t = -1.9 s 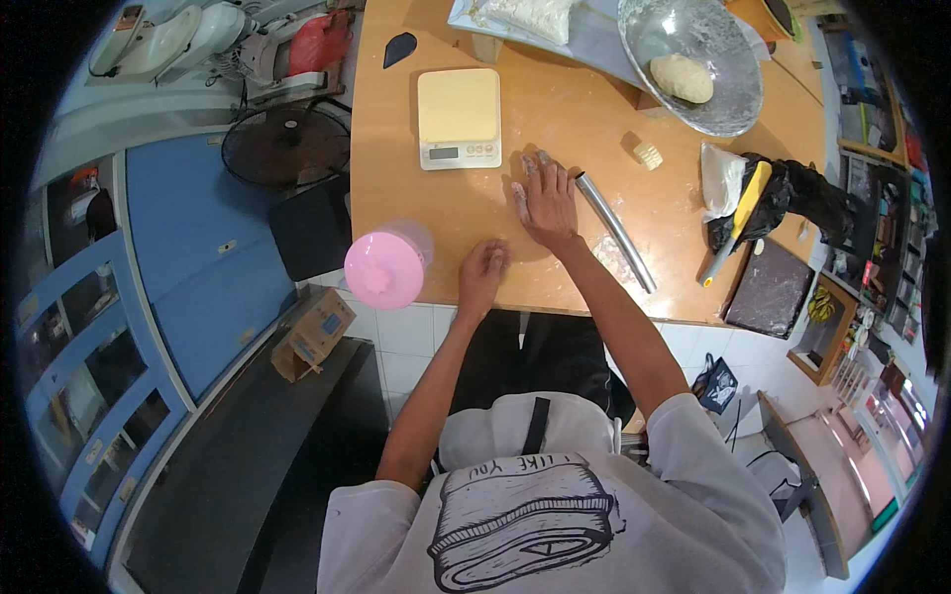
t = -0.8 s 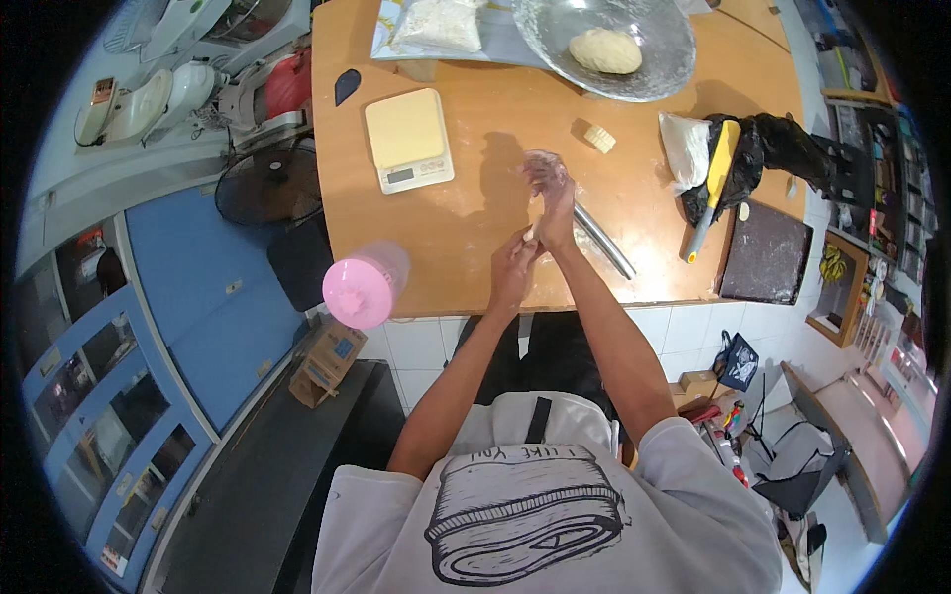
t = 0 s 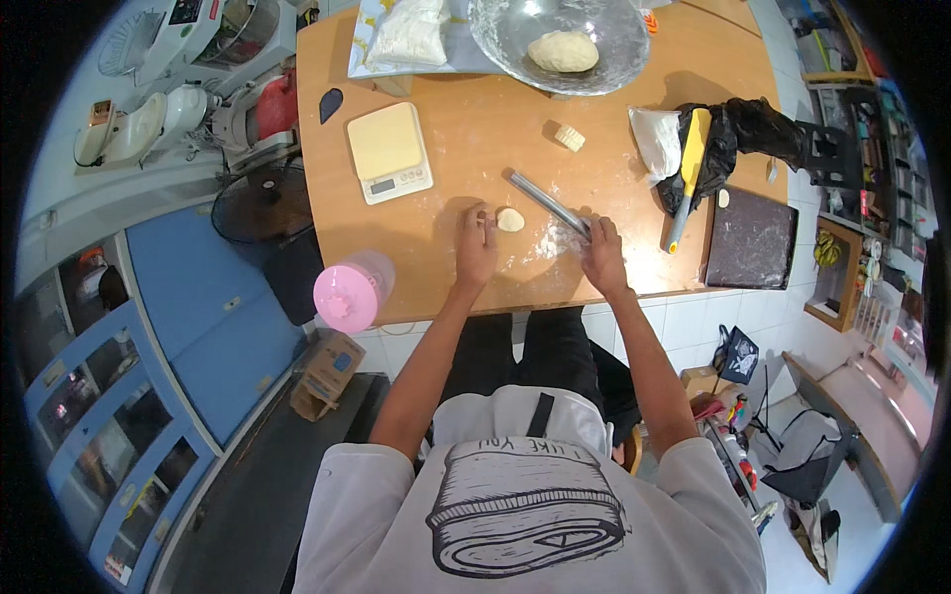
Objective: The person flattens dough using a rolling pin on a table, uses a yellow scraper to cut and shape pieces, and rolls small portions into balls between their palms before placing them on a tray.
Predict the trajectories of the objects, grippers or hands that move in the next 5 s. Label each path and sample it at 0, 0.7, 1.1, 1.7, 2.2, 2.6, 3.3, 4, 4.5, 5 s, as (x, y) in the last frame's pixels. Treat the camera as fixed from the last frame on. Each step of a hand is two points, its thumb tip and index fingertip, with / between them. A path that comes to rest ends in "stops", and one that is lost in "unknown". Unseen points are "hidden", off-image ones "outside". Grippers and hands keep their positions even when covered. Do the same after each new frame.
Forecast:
metal rolling pin: (557, 209) (529, 232) (527, 232) (528, 217) (526, 207) (529, 224) (529, 203) (529, 197) (532, 208) (531, 210)
cream fluted dough cutter: (569, 138) (569, 138) (569, 138) (569, 136) (572, 122) (582, 119) stops
left hand: (492, 218)/(487, 201) (492, 252)/(484, 222) (499, 242)/(481, 209) (491, 203)/(477, 169) (484, 180)/(471, 142) (493, 214)/(472, 181) (488, 175)/(467, 142) (487, 170)/(467, 137) (511, 202)/(490, 164) (508, 192)/(476, 152)
right hand: (587, 247)/(586, 217) (549, 242)/(542, 213) (542, 229)/(546, 191) (545, 188)/(554, 152) (545, 170)/(562, 141) (551, 196)/(562, 165) (555, 176)/(568, 141) (548, 170)/(560, 136) (526, 216)/(545, 164) (522, 224)/(541, 166)

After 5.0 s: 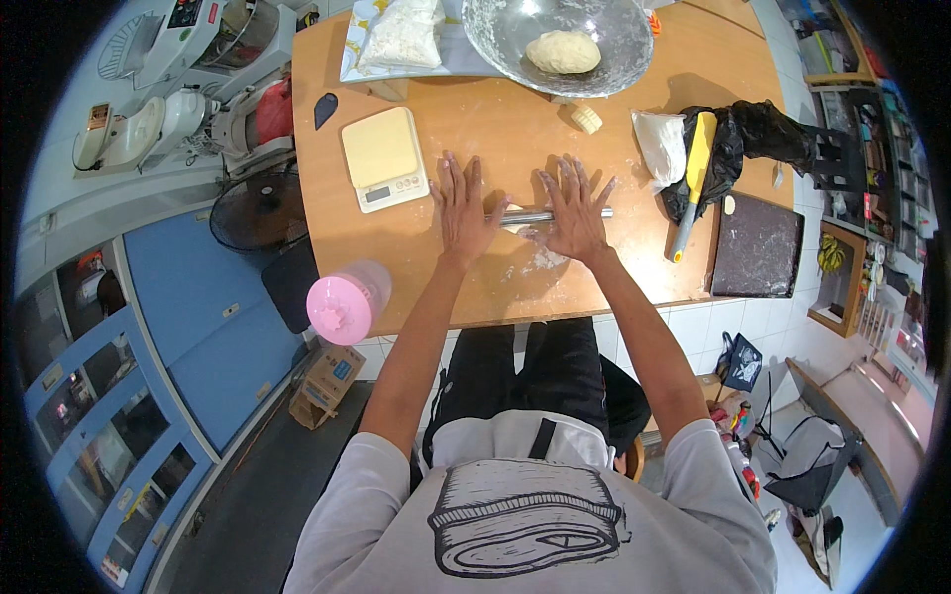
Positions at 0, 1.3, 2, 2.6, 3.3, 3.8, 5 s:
metal rolling pin: (532, 217) (535, 219) (530, 193) (534, 222) (534, 230) (530, 202) (529, 206)
left hand: (508, 198)/(475, 156) (530, 270)/(521, 236) (534, 270)/(520, 237) (494, 247)/(480, 213) (502, 257)/(483, 221) (497, 197)/(474, 163) (497, 195)/(472, 161)
right hand: (522, 231)/(543, 171) (539, 242)/(534, 204) (504, 194)/(491, 162) (520, 248)/(515, 212) (550, 245)/(551, 209) (545, 186)/(551, 153) (540, 180)/(547, 145)

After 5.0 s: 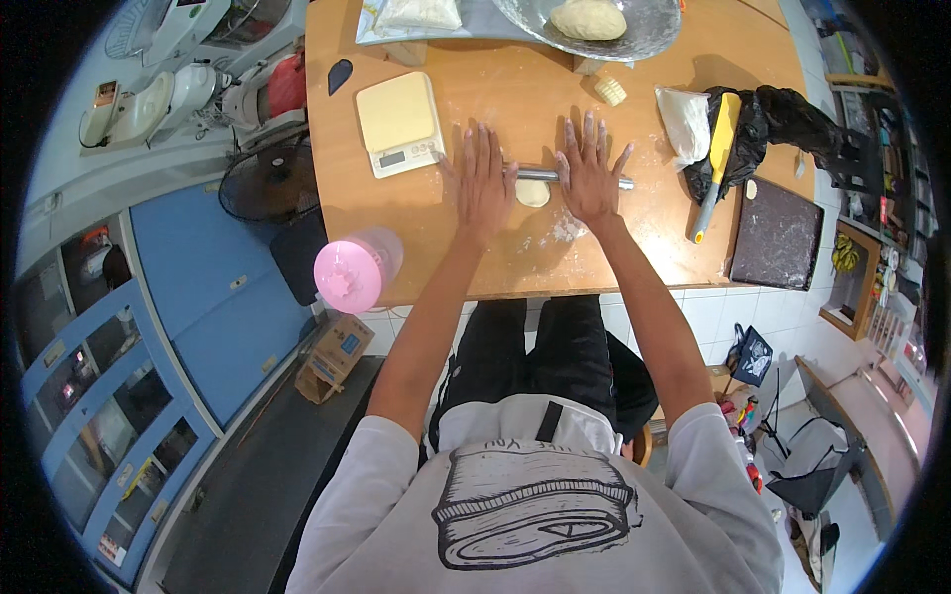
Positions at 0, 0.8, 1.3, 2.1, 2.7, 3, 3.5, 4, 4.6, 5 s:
metal rolling pin: (548, 177) (551, 180) (548, 188) (549, 186) (551, 203) (550, 208) (553, 225) (552, 195) (551, 213) (553, 226)
left hand: (516, 164)/(491, 129) (518, 189)/(497, 152) (518, 205)/(497, 166) (517, 181)/(497, 144) (525, 212)/(508, 174) (532, 218)/(510, 179) (532, 256)/(515, 219) (524, 183)/(510, 144) (525, 223)/(509, 185) (530, 244)/(515, 209)
right hand: (561, 151)/(569, 116) (562, 167)/(565, 131) (560, 180)/(569, 143) (562, 164)/(565, 130) (560, 199)/(565, 164) (553, 211)/(561, 173) (562, 242)/(566, 209) (567, 175)/(573, 141) (564, 212)/(570, 177) (567, 239)/(570, 206)

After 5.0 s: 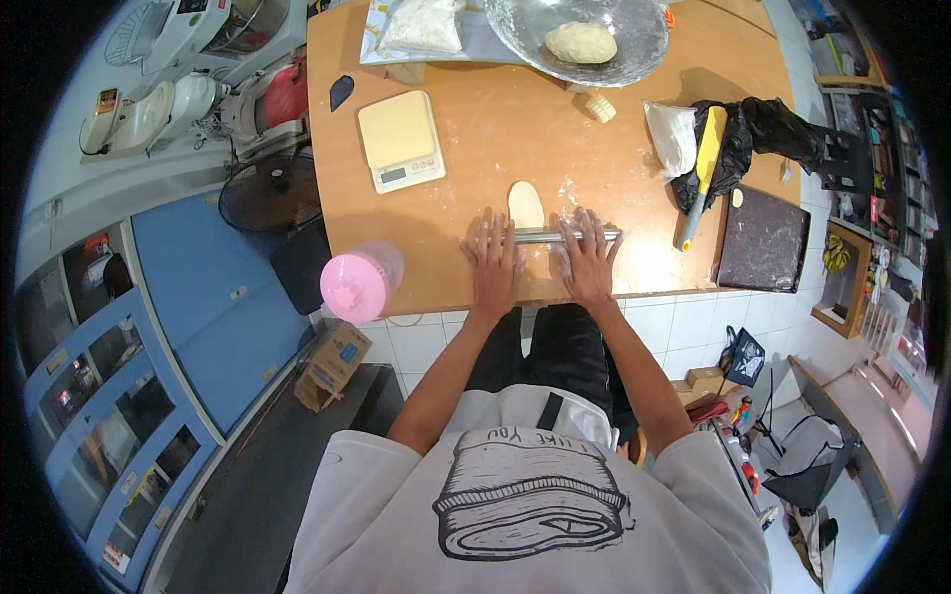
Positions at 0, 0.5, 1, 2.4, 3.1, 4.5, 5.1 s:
metal rolling pin: (545, 238) (551, 256) (543, 219) (533, 180) (545, 199) (513, 171) (500, 168)
left hand: (524, 255)/(509, 221) (502, 271)/(506, 248) (505, 235)/(490, 202) (493, 168)/(469, 138) (527, 230)/(493, 205) (494, 184)/(447, 174) (479, 200)/(459, 194)
right hand: (559, 250)/(562, 218) (583, 267)/(576, 243) (562, 232)/(562, 201) (545, 147)/(542, 116) (562, 192)/(549, 159) (504, 132)/(488, 102) (526, 158)/(509, 144)

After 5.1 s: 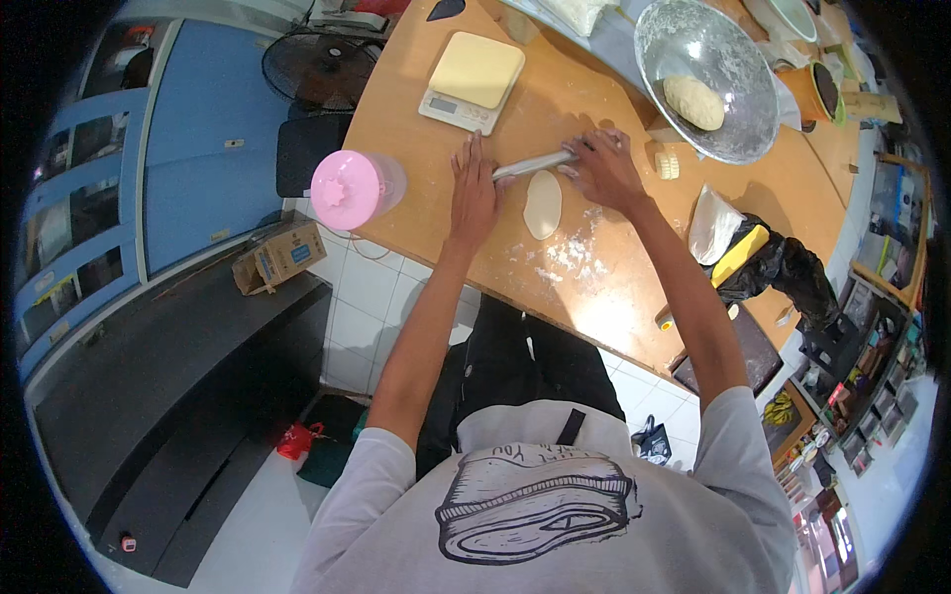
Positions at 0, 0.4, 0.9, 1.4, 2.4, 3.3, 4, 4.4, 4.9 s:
metal rolling pin: (545, 160) (561, 211) (549, 186) (567, 208) (563, 226) (578, 222) (570, 235) stops
left hand: (509, 177)/(494, 161) (523, 244)/(506, 214) (503, 180)/(473, 151) (543, 246)/(513, 214) (521, 245)/(514, 206) (594, 176)/(609, 139) (580, 200)/(606, 171) (576, 204)/(599, 170) (565, 211)/(588, 178)
right hand: (574, 166)/(567, 145) (582, 219)/(566, 195) (549, 157)/(542, 124) (579, 199)/(573, 166) (582, 245)/(597, 208) (610, 236)/(639, 228) (589, 255)/(621, 252) (589, 257)/(621, 253) (581, 261)/(614, 256)

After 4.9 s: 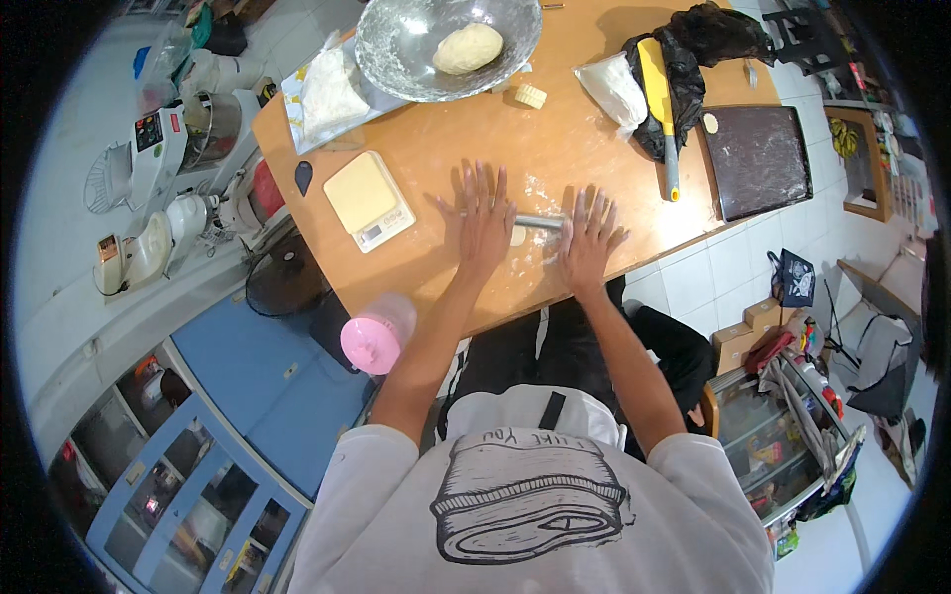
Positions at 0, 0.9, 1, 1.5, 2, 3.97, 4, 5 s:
metal rolling pin: (538, 221) (531, 246) (533, 240) (530, 199) (536, 243) (604, 170) stops
cream fluted dough cutter: (530, 97) (530, 97) (530, 97) (530, 97) (530, 97) (573, 179) (569, 183) (506, 251)
left hand: (515, 205)/(501, 169) (515, 277)/(491, 243) (516, 270)/(491, 236) (506, 175)/(480, 142) (521, 270)/(505, 235) (548, 188)/(552, 184) (546, 195)/(550, 190) (508, 253)/(498, 228)
right hand: (566, 222)/(582, 191) (564, 269)/(568, 236) (563, 255)/(570, 221) (555, 164)/(567, 131) (572, 248)/(567, 218) (590, 204)/(576, 152) (585, 211)/(568, 158) (516, 255)/(501, 220)

